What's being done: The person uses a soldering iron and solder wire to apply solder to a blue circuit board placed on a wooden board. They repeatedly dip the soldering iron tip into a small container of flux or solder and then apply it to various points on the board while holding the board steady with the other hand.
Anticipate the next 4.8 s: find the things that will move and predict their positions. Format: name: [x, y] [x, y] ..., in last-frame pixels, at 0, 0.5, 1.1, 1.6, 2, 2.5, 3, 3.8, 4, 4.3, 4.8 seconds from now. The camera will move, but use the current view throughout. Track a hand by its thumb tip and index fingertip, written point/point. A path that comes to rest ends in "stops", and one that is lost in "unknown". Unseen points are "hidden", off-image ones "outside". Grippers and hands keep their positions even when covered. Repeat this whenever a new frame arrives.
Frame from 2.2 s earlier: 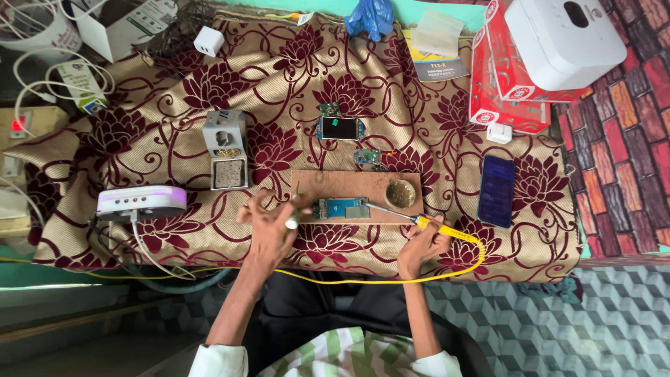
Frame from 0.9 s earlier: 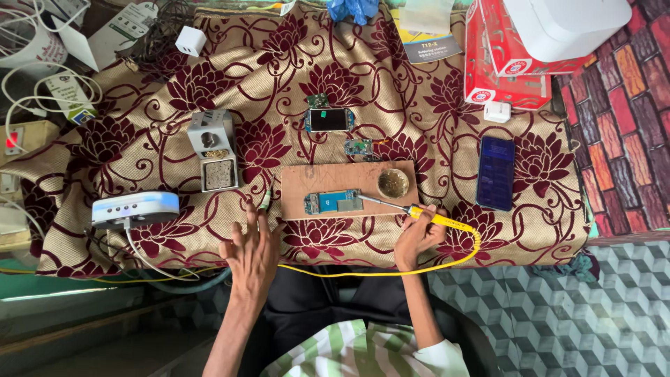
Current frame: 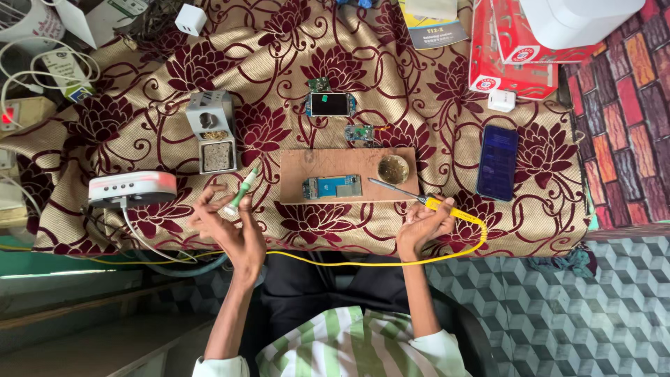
green screwdriver with white cap: [243, 191] [270, 187] [285, 186] [282, 186] [286, 187] [294, 190] [293, 193] [291, 185] [292, 184] [294, 191] [295, 196]
left hand: [245, 195]/[222, 193] [254, 191]/[268, 178] [275, 178]/[282, 179] [292, 183]/[283, 166] [292, 184]/[284, 166] [300, 192]/[297, 178] [303, 191]/[291, 183] [287, 185]/[285, 179] [287, 186]/[288, 180] [295, 191]/[293, 185] [301, 191]/[300, 195]
right hand: [452, 202]/[437, 205] [451, 200]/[435, 201] [449, 203]/[435, 203] [450, 203]/[435, 204] [456, 191]/[442, 191] [443, 197]/[430, 199] stops

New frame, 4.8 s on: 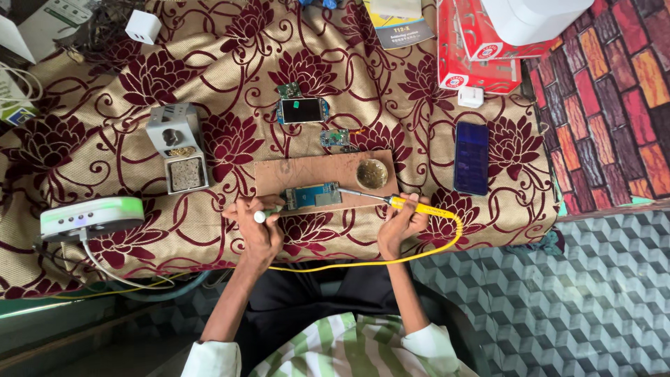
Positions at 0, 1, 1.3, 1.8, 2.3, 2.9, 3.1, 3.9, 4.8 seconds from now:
yellow soldering iron: [397, 202] [400, 204] [398, 203] [403, 205] [406, 206] [409, 206] stops
left hand: [275, 206]/[275, 209] [282, 214]/[275, 210] [282, 211]/[275, 211] [284, 210]/[275, 205] [286, 210]/[282, 206] [285, 210]/[281, 207] [286, 210]/[282, 206] [291, 211]/[279, 211] [292, 207]/[279, 202]
right hand: [415, 196]/[405, 200] [421, 200]/[405, 201] [417, 198]/[406, 200] [420, 201]/[413, 203] [425, 200]/[418, 202] [427, 203]/[423, 199] [427, 202]/[420, 199] [429, 199]/[414, 202] [429, 197]/[427, 193]

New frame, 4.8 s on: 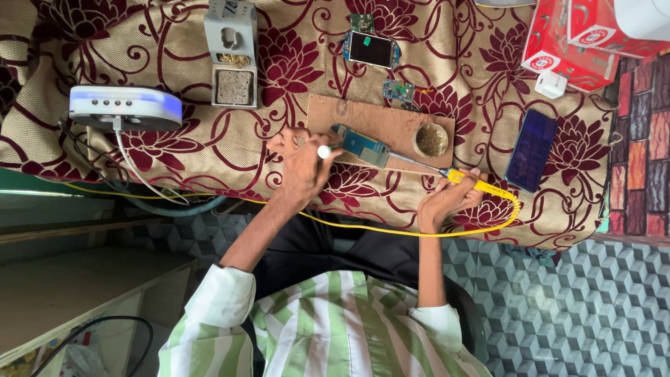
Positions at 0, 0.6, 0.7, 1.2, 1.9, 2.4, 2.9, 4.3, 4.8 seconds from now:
yellow soldering iron: [454, 176] [455, 176] [455, 176] [452, 171] [460, 172] [458, 170] [448, 163] [406, 196] [407, 199]
left hand: [341, 149]/[330, 140] [336, 148]/[332, 143] [334, 146]/[330, 142] [329, 146]/[328, 144] [332, 153]/[330, 146] [342, 150]/[330, 144] [337, 146]/[324, 142] [327, 148]/[325, 145] [332, 144]/[326, 144]
right hand: [477, 174]/[474, 169] [479, 175]/[472, 172] [481, 175]/[464, 177] [475, 163]/[459, 171] [487, 170]/[469, 174] [479, 168]/[471, 167] [471, 156]/[460, 169] [413, 196]/[416, 211] [413, 198]/[417, 210]

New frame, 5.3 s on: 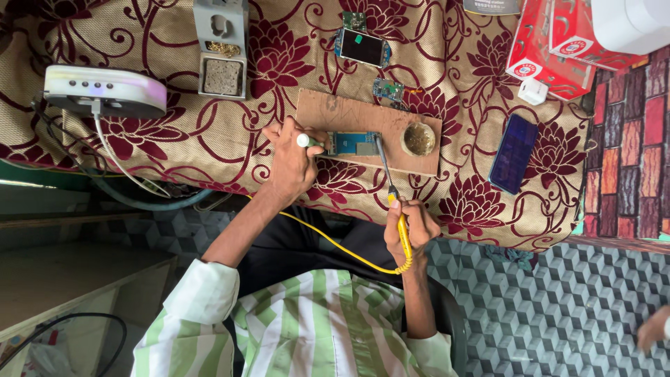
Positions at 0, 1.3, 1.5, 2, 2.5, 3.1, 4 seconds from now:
yellow soldering iron: [393, 198] [415, 153] [415, 135] [435, 102] [401, 181] [412, 189] [402, 188]
green screwdriver with white cap: [312, 142] [308, 133] [306, 129] [303, 120] [297, 118] stops
left hand: [317, 143]/[316, 142] [312, 133]/[316, 138] [309, 127]/[315, 131] [304, 121]/[311, 124] [298, 118]/[308, 121] [289, 110]/[301, 115] [291, 102]/[302, 110]
right hand: [398, 200]/[401, 211] [423, 148]/[434, 162] [424, 121]/[437, 131] [425, 81]/[443, 75] [406, 177]/[410, 196] [426, 190]/[417, 202] [417, 191]/[406, 200]

